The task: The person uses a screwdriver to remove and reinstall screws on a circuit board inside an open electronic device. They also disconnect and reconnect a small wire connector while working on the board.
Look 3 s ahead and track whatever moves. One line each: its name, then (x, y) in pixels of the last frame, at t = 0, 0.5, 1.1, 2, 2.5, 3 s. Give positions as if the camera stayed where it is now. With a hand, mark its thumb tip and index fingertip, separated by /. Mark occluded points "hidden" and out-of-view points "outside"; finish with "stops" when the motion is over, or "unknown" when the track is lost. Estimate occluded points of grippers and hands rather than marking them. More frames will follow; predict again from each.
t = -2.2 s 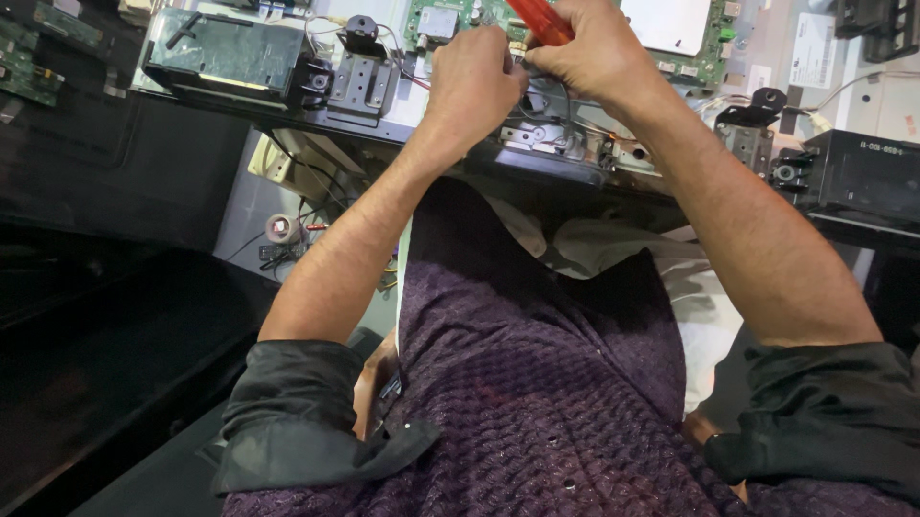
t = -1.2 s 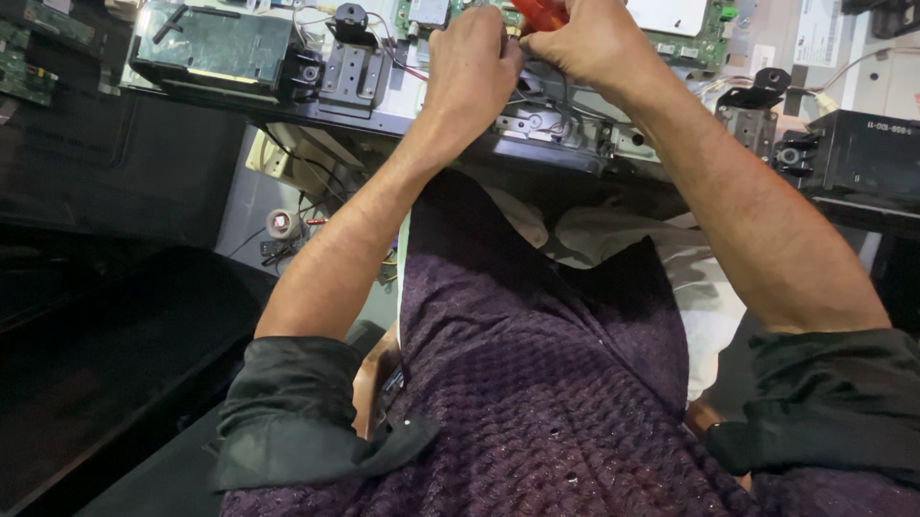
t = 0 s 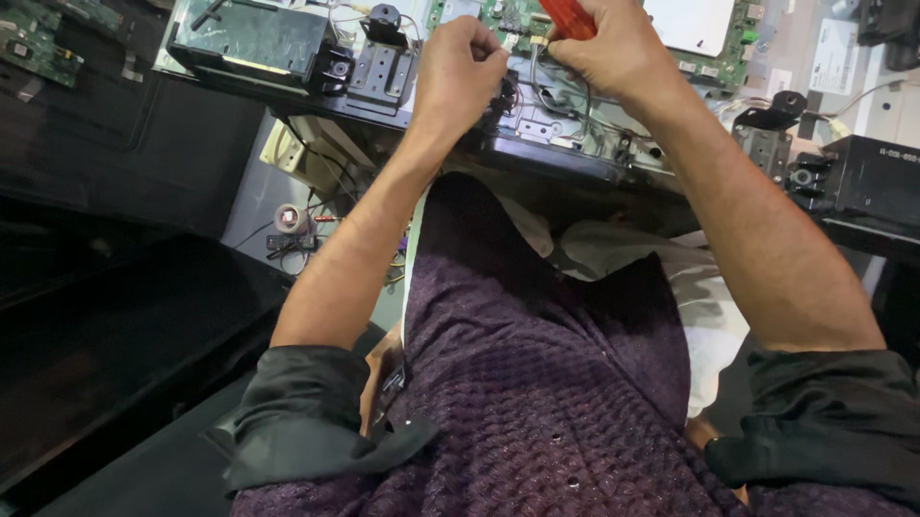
white connector with red and black wires: (510, 43) (508, 48) (506, 44) (514, 45) (513, 65) (517, 45)
left hand: (503, 52)/(493, 52) (509, 58)/(496, 31) (506, 53)/(488, 26) (520, 56)/(489, 53) (521, 76)/(488, 78) (514, 59)/(498, 63)

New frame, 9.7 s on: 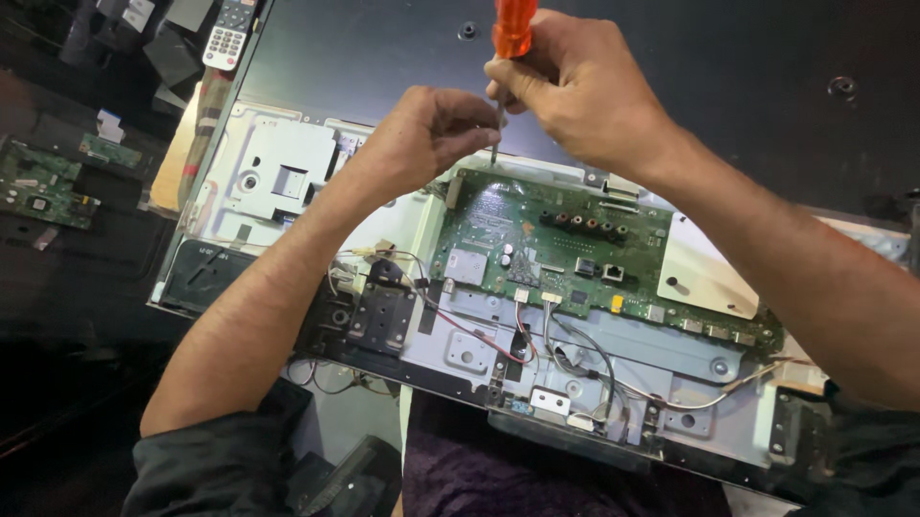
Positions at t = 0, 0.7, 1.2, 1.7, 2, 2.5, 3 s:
orange-handled screwdriver: (509, 60) (492, 70) (497, 92) (490, 82) (494, 80) (495, 89) (489, 99)
small silver screw: (493, 164) (493, 172) (489, 185) (485, 199) (487, 192) stops
left hand: (493, 139)/(498, 127) (496, 136)/(504, 131) (504, 142)/(491, 153) (510, 142)/(513, 144) (511, 146)/(516, 143) (508, 149)/(507, 151) (512, 147)/(510, 149)
right hand: (490, 66)/(497, 66) (475, 83)/(488, 66) (470, 97)/(497, 103) (450, 109)/(464, 108) (452, 111)/(473, 119) (458, 112)/(473, 123) (464, 107)/(479, 112)

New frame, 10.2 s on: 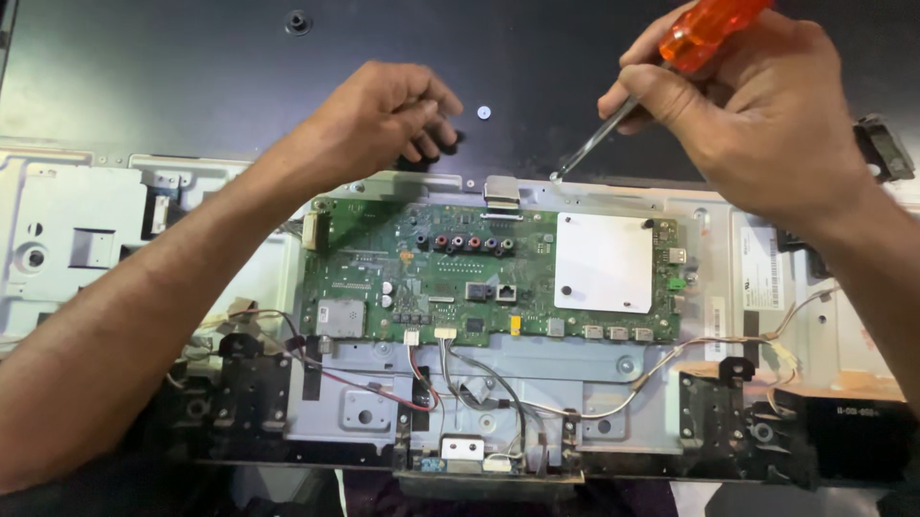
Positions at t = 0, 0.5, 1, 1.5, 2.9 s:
orange-handled screwdriver: (667, 68) (665, 69) (694, 91) (681, 110) (682, 123)
small silver screw: (555, 177) (550, 173) (583, 189) (591, 189) (590, 218)
left hand: (434, 107)/(450, 114) (394, 123)/(416, 133) (392, 123)/(414, 133) (395, 124)/(417, 133) (481, 110)/(479, 95)
right hand: (640, 67)/(632, 62) (638, 72)/(629, 69) (667, 101)/(657, 98) (651, 121)/(645, 116) (623, 157)/(615, 158)

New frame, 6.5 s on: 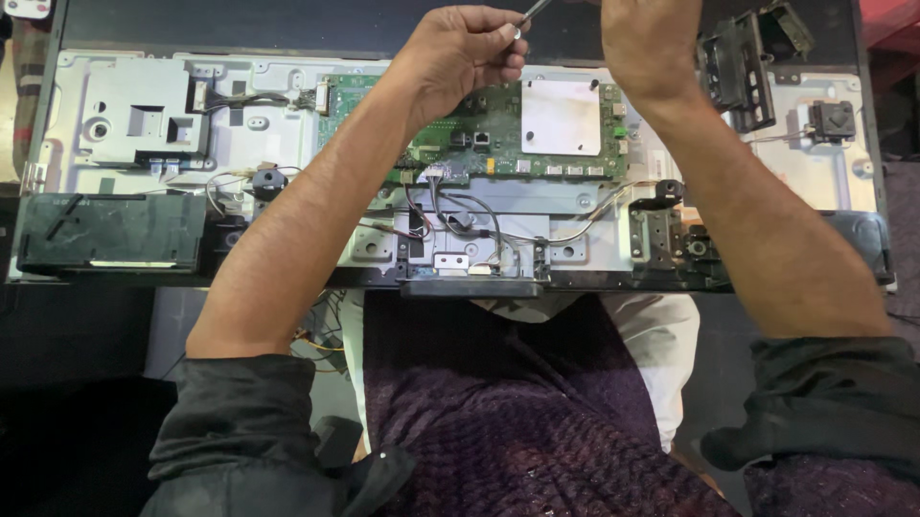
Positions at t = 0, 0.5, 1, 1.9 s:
orange-handled screwdriver: hidden (545, 9) outside outside
small silver screw: (516, 33) (520, 35) (566, 38) (598, 58)
left hand: (510, 26)/(524, 27) (510, 26)/(526, 29) (515, 13)/(528, 25) (593, 51)/(619, 47)

